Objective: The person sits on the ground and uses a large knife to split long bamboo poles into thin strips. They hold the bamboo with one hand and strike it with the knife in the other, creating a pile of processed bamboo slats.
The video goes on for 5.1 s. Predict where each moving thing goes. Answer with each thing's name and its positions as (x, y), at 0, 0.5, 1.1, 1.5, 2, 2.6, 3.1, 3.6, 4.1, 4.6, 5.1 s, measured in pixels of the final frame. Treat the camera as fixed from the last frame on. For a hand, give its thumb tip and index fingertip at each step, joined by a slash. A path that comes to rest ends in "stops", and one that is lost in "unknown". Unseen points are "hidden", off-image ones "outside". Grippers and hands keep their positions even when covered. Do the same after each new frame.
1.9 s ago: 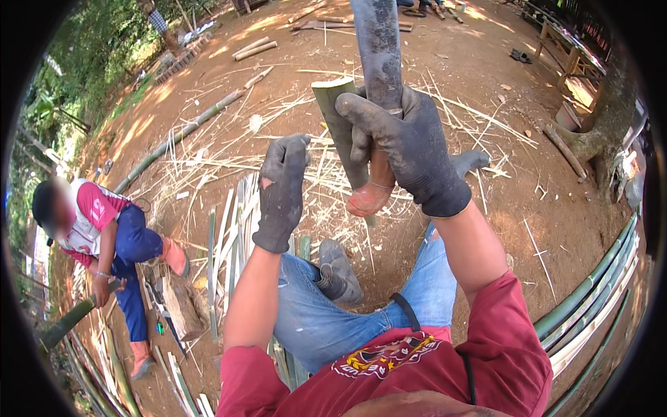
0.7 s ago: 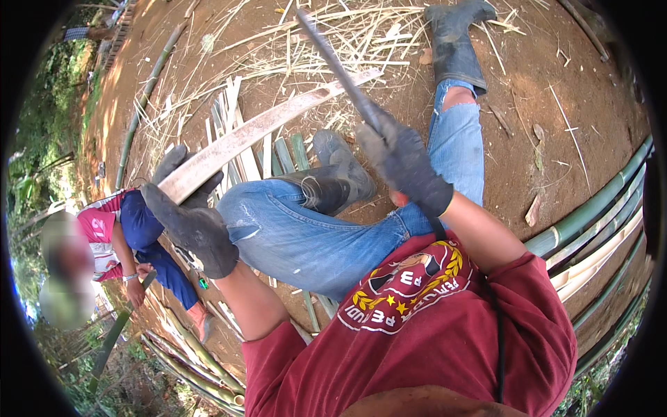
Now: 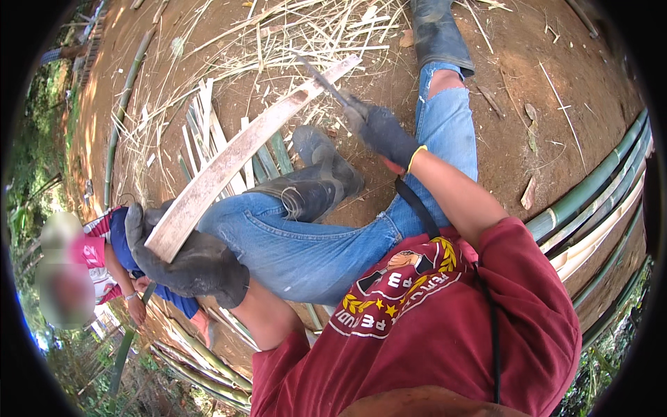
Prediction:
machete with reddish wooden handle: (344, 101) (299, 111) (350, 89) (233, 142) (335, 96) (344, 89) (305, 100) (373, 74) (371, 75) (358, 82) (340, 80)
bamboo slat, green outside and pale inside: (250, 141) (254, 134) (256, 127) (242, 135) (244, 145) (250, 135) (251, 133) (260, 126) (252, 124) (237, 133) (237, 133)
left hand: (136, 262)/(132, 212) (142, 250)/(136, 218) (123, 234)/(125, 202) (140, 250)/(138, 223) (146, 256)/(138, 227) (142, 251)/(149, 220) (147, 247)/(142, 228) (153, 244)/(141, 232) (142, 241)/(127, 226) (140, 222)/(137, 212) (145, 222)/(128, 224)
right hand: (340, 123)/(334, 102) (318, 143)/(302, 117) (352, 103)/(352, 83) (275, 175)/(257, 121) (348, 119)/(345, 96) (359, 107)/(352, 90) (329, 132)/(321, 111) (371, 80)/(375, 82) (372, 72)/(363, 78) (351, 84)/(349, 95) (333, 79)/(336, 97)

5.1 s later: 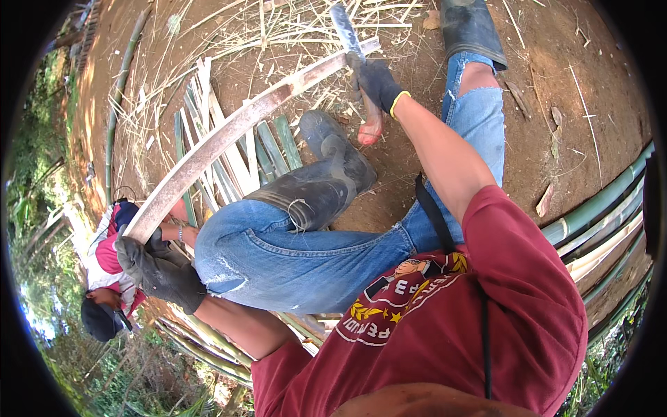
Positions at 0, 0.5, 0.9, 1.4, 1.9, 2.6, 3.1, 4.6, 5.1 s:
machete with reddish wooden handle: (356, 60) (342, 72) (331, 77) (301, 99) (323, 91) (241, 160) (190, 225) hidden (616, 165)
bamboo slat, green outside and pale inside: (238, 125) (241, 128) (242, 124) (235, 129) (231, 134) (200, 181) (206, 190) (201, 174) (218, 145)
left hand: (140, 234)/(122, 238) (136, 251)/(130, 242) (145, 240)/(125, 238) (144, 241)/(128, 234) (147, 241)/(128, 238) (132, 257)/(131, 239) (144, 264)/(143, 244) (133, 248)/(124, 224) (124, 252)/(121, 226)
right hand: (349, 59)/(351, 79) (338, 71)/(346, 95) (330, 85)/(338, 98) (312, 108)/(316, 99) (307, 110)/(304, 101) (235, 166)/(259, 185) (177, 226)/(225, 250) unknown

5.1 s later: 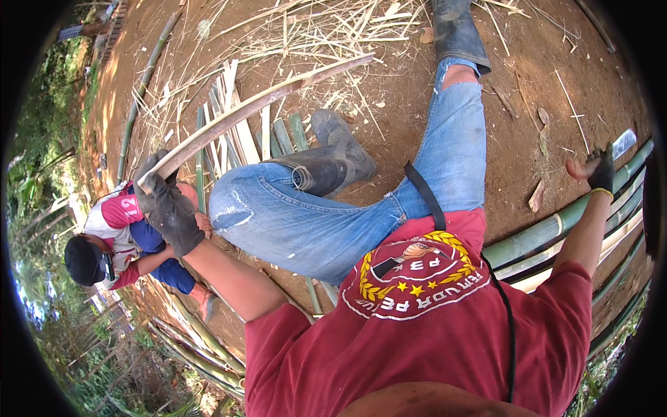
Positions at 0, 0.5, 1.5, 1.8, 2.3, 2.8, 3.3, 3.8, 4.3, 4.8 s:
machete with reddish wooden handle: (607, 156) (381, 50) (237, 144) (367, 79) (265, 110) (233, 131) (134, 334) (438, 14) (384, 73) (369, 69)
bamboo slat, green outside and pale inside: (248, 107) (262, 101) (260, 108) (258, 108) (255, 105) (236, 107) (260, 85) (247, 77) (254, 74) (237, 85)
left hand: (149, 176)/(151, 159) (167, 171)/(149, 167) (156, 184)/(161, 175) (156, 188)/(158, 176) (152, 178)/(154, 168) (169, 165)/(164, 158) (170, 183)/(164, 165) (115, 137)/(134, 110) (117, 152)/(128, 132) (121, 157)/(130, 135)
right hand: (606, 140)/(597, 142) (391, 40)/(383, 52) (235, 141)/(239, 142) (353, 71)/(358, 90) (255, 106)/(273, 128) (222, 125)/(240, 155) (115, 349)/(111, 325) outside (383, 65)/(374, 80) (360, 59)/(367, 76)

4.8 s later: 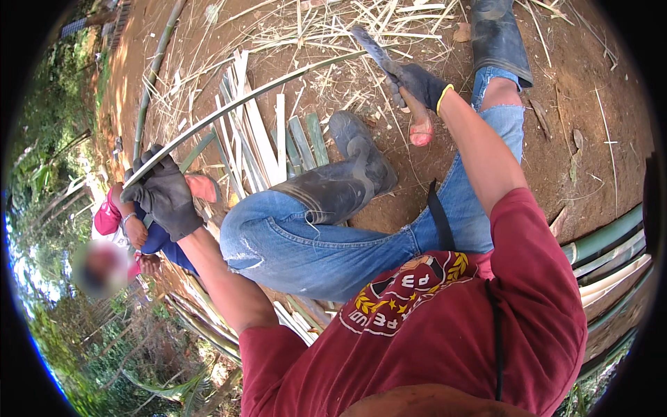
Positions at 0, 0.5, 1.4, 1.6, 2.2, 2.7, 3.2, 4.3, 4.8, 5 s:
machete with reddish wooden handle: (393, 75) (281, 130) (202, 196) (367, 94) (216, 208) (279, 165) (263, 155) (367, 91) (406, 82) (413, 77)
bamboo slat, green outside and pale inside: (240, 101) (234, 119) (212, 122) (226, 117) (253, 127) (248, 157) (263, 125) (266, 116) stops
left hand: (124, 198)/(128, 173) (130, 218)/(136, 186) (138, 181)/(140, 147) (118, 194)/(133, 143) (143, 229)/(142, 185) (155, 266)/(145, 213) (136, 247)/(135, 193) (132, 238)/(135, 181) (136, 227)/(143, 178) (138, 231)/(144, 183)
right hand: (383, 63)/(390, 82) (261, 120)/(291, 156) (195, 220)/(213, 187) (347, 95)/(341, 78) (245, 242)/(233, 191) (308, 196)/(300, 158) (312, 177)/(296, 140) (382, 116)/(392, 110) (408, 88)/(414, 91) (413, 80)/(417, 87)

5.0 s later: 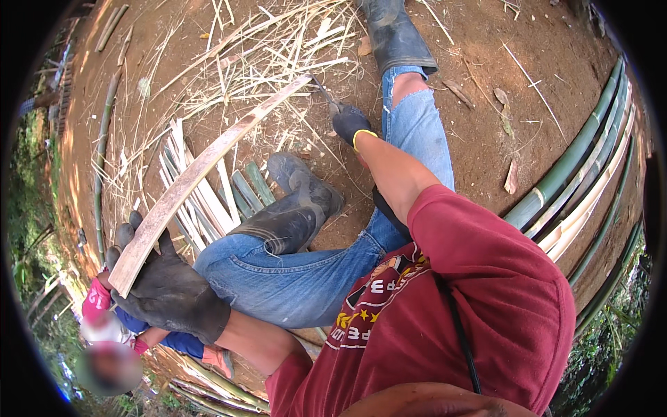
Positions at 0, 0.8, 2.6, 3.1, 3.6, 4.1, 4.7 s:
machete with reddish wooden handle: (331, 102) (357, 126) (364, 135) stops
bamboo slat, green outside and pale inside: (203, 165) (171, 156) (194, 232) (194, 236) (194, 236) (194, 236) hidden
green bamboo slat with two pale nodes: hidden hidden (227, 248) (227, 248) (227, 248) (230, 248) (156, 231)
left hand: (114, 289)/(111, 243) (89, 203)/(89, 187) (241, 233)/(229, 243) (268, 259)/(251, 267) (303, 266)/(291, 270) (268, 280)/(272, 279) (236, 284)/(241, 284)
right hand: (331, 105)/(338, 110) (329, 123)/(346, 95) (357, 101)/(360, 89) (365, 127)/(358, 109) (354, 123)/(360, 111) (354, 123)/(359, 114) (357, 132)/(366, 108)

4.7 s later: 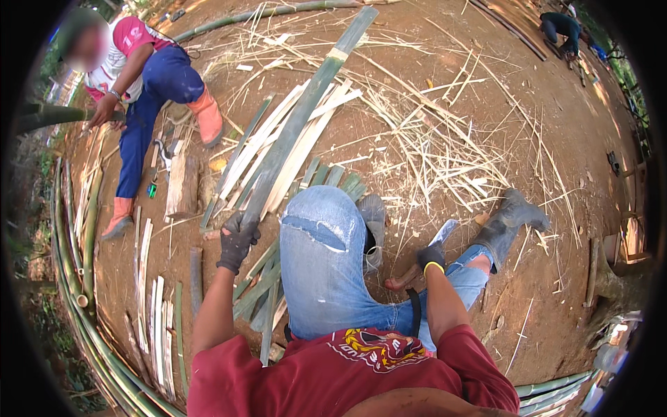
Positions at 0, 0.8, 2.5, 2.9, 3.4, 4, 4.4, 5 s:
machete with reddish wooden handle: (427, 253) (427, 253) (454, 237) (472, 248) (497, 243) (496, 229) (429, 223) (529, 221)
green bamboo slat with two pale nodes: (300, 117) (318, 95) (384, 115) (430, 150) (446, 172) (453, 186) (462, 173) (468, 166)
left hand: (255, 218)/(255, 222) (284, 152)/(298, 149) (381, 164)/(398, 146) (439, 231)/(450, 193) (453, 248)/(452, 198) (445, 254)/(446, 229) (435, 259)/(441, 228) (391, 240)/(456, 241)
right hand: (420, 250)/(439, 245) (427, 252)/(440, 248) (447, 235)/(447, 232) (470, 245)/(468, 240) (492, 245)/(487, 239) (479, 264)/(478, 233) (446, 254)/(459, 220) (522, 220)/(504, 199)

